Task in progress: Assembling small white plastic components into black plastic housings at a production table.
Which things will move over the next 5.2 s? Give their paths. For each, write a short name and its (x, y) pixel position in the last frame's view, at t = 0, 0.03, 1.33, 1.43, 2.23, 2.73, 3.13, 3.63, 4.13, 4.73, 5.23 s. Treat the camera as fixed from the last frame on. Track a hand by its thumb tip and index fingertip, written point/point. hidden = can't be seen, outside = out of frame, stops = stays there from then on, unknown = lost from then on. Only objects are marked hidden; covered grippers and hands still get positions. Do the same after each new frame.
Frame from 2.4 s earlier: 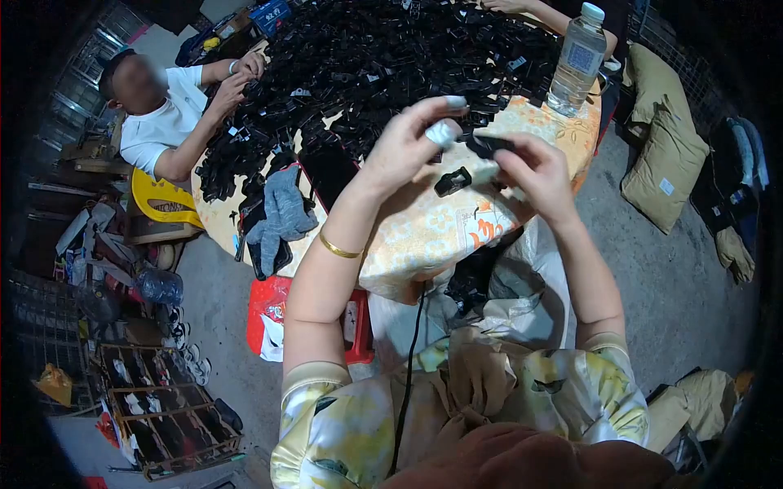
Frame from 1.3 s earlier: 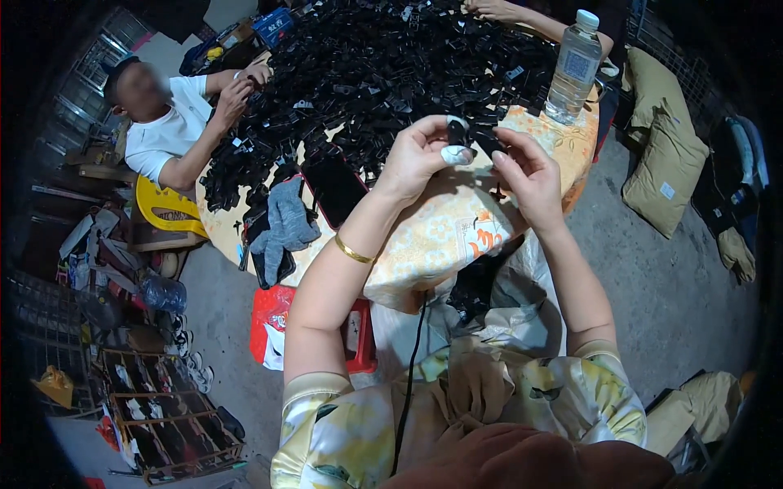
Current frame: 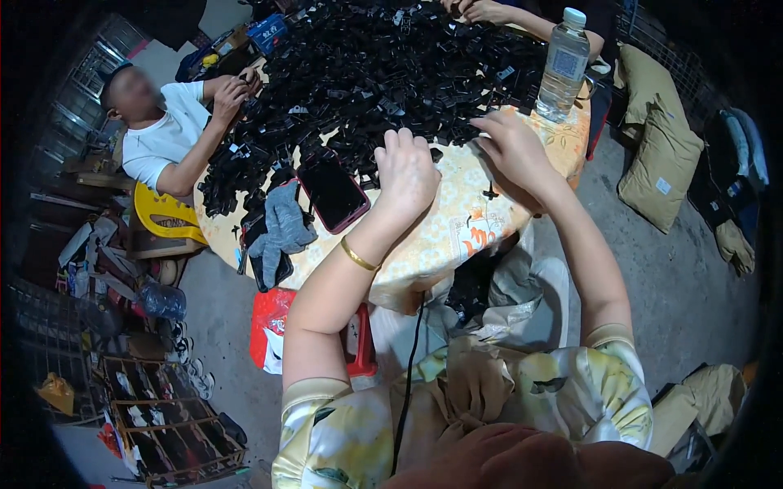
black plastic housing: hidden hidden (467, 212) (464, 227) stops
black plastic housing: hidden hidden hidden hidden (483, 139) (447, 136) (448, 139) (439, 146) hidden hidden hidden
black plastic housing: hidden hidden hidden hidden hidden hidden hidden hidden hidden (474, 116) (457, 141)
left hand: (425, 170)/(419, 155) (427, 170)/(421, 153) (465, 218)/(475, 199) (465, 211)/(475, 191) (439, 143)/(429, 123) (442, 145)/(443, 125) (449, 155)/(445, 134) (447, 150)/(447, 131) (404, 150)/(394, 134) (418, 145)/(414, 129) (441, 140)/(449, 129)
right hand: (481, 151)/(478, 136) (477, 145)/(473, 130) (483, 122)/(483, 108) (478, 124)/(481, 113) (481, 151)/(493, 138) (463, 159)/(459, 135) (465, 156)/(465, 131) (460, 161)/(456, 141) (513, 267)/(505, 249) (475, 123)/(480, 111) (474, 146)/(459, 129)

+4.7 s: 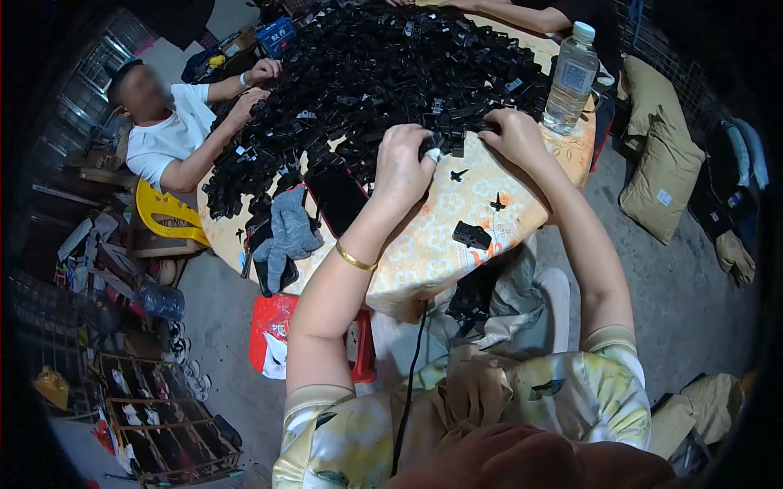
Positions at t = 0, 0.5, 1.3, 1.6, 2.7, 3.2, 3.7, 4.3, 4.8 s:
black plastic housing: (485, 126) (470, 150) (458, 142) (460, 142) hidden hidden hidden hidden hidden
black plastic housing: hidden hidden hidden hidden (445, 163) (457, 142) (457, 142) (440, 144) (460, 211)
left hand: (430, 153)/(426, 136) (453, 149)/(461, 138) (457, 158)/(456, 137) (460, 157)/(460, 133) (432, 170)/(447, 153) (448, 151)/(457, 133) (456, 156)/(452, 132) (450, 145)/(452, 132) (455, 168)/(459, 152)
right hand: (486, 133)/(490, 121) (486, 155)/(472, 138) (471, 154)/(477, 118) (474, 158)/(473, 123) (503, 160)/(501, 146) (490, 152)/(478, 129) (475, 153)/(474, 123) (461, 161)/(460, 124) (503, 128)/(491, 113)

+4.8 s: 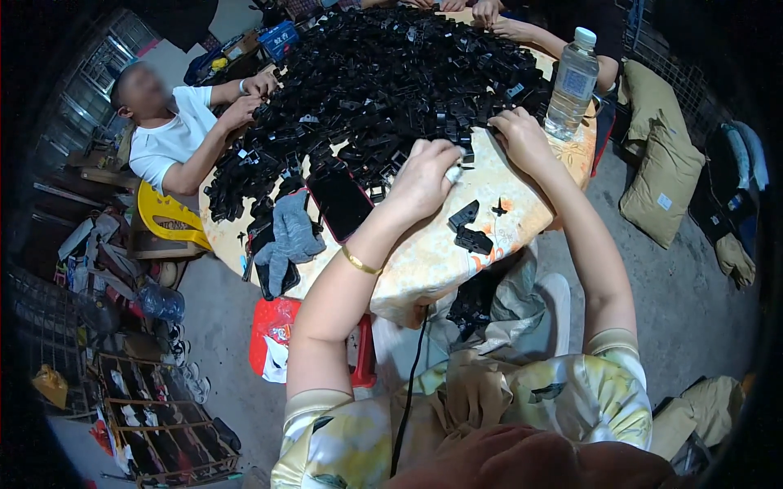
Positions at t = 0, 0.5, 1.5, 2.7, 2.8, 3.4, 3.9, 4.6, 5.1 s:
black plastic housing: hidden (508, 154) (463, 148) (433, 141) (430, 137) hidden hidden hidden hidden
black plastic housing: hidden hidden hidden hidden hidden hidden (405, 135) (417, 116) (415, 112)
left hand: (457, 174)/(461, 157) (446, 155)/(450, 139) (464, 161)/(466, 145) (441, 143)/(433, 121) (436, 136)/(433, 115) (448, 169)/(451, 148) (421, 143)/(413, 119) (411, 126)/(411, 111) (413, 125)/(414, 109)
right hand: (505, 133)/(494, 119) (513, 156)/(506, 134) (472, 154)/(472, 128) (454, 163)/(453, 142) (451, 159)/(450, 138) (509, 262)/(504, 250) (452, 132)/(451, 126) (426, 118)/(417, 95) (430, 120)/(423, 108)

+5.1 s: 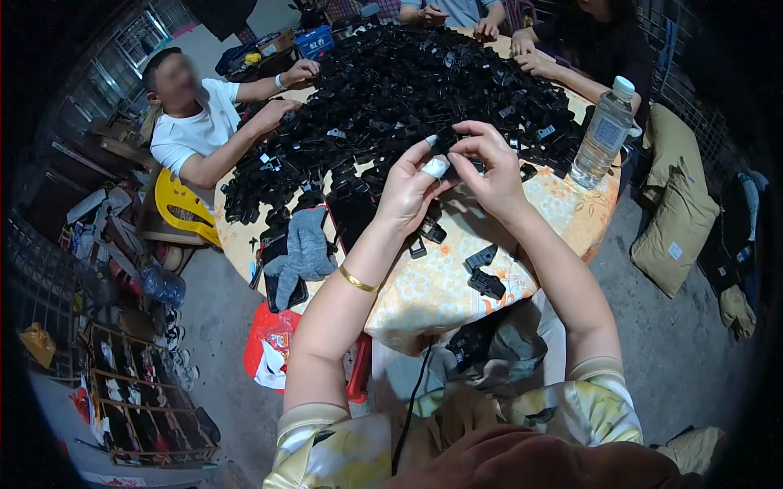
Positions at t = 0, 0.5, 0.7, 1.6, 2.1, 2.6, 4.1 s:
black plastic housing: (445, 144) (442, 147) (444, 150) (432, 158) (480, 213) (500, 233) (500, 233)
left hand: (442, 159)/(444, 141) (438, 157)/(435, 136) (438, 160)/(439, 140) (444, 157)/(445, 142) (479, 220)/(482, 196) (454, 192)/(451, 172) (439, 162)/(439, 143)
right hand: (460, 157)/(455, 144) (455, 160)/(452, 142) (453, 164)/(450, 142) (449, 169)/(449, 134) (496, 160)/(506, 151) (473, 151)/(483, 137) (454, 159)/(446, 140)

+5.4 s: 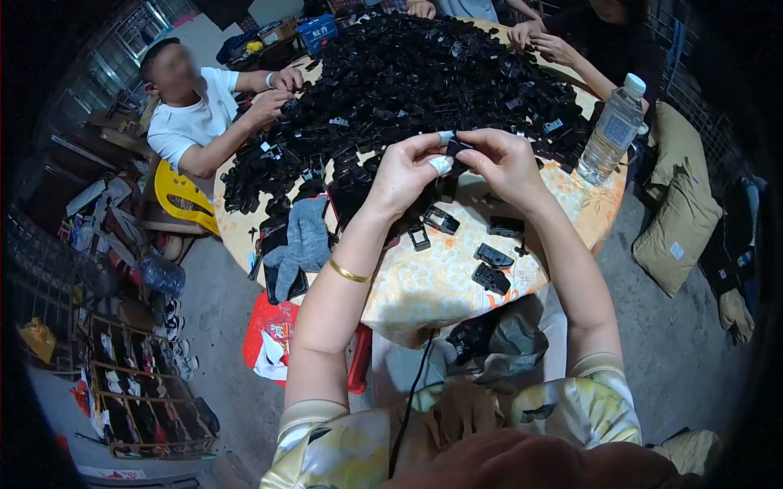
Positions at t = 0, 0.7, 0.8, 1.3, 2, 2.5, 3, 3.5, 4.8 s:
black plastic housing: (456, 148) (485, 217) (484, 226) (474, 240) stops
black plastic housing: hidden hidden hidden hidden (451, 139) (454, 141) (443, 150) (457, 261) (456, 262)
left hand: (450, 163)/(452, 140) (478, 216)/(481, 193) (479, 233)/(483, 210) (447, 177)/(451, 162) (448, 153)/(452, 135) (453, 155)/(447, 129) (446, 145)/(444, 127) (454, 260)/(463, 224) (438, 148)/(434, 136)
right hand: (461, 154)/(459, 138) (494, 122)/(488, 127) (487, 133)/(486, 133) (487, 157)/(488, 153) (472, 139)/(463, 134) (474, 139)/(465, 133) (455, 153)/(461, 140) (447, 181)/(440, 167) (462, 148)/(465, 141)

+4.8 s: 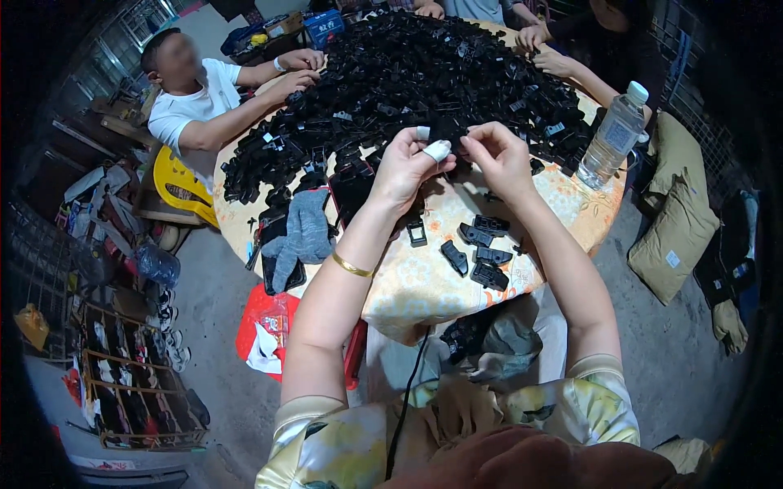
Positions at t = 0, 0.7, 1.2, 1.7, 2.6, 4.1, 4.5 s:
black plastic housing: (448, 137) (452, 140) (437, 147) (477, 224) (461, 224) (461, 224) hidden
black plastic housing: hidden hidden hidden hidden (451, 145) (442, 145) (484, 222)
left hand: (441, 145)/(437, 132) (448, 151)/(444, 129) (447, 148)/(446, 130) (484, 221)/(485, 209) (450, 155)/(452, 142) (452, 147)/(451, 129) (489, 233)/(499, 208)
right hand: (464, 145)/(468, 139) (460, 151)/(466, 134) (452, 165)/(451, 133) (500, 152)/(507, 139) (491, 154)/(481, 129) (462, 155)/(458, 126) (465, 167)/(468, 149)

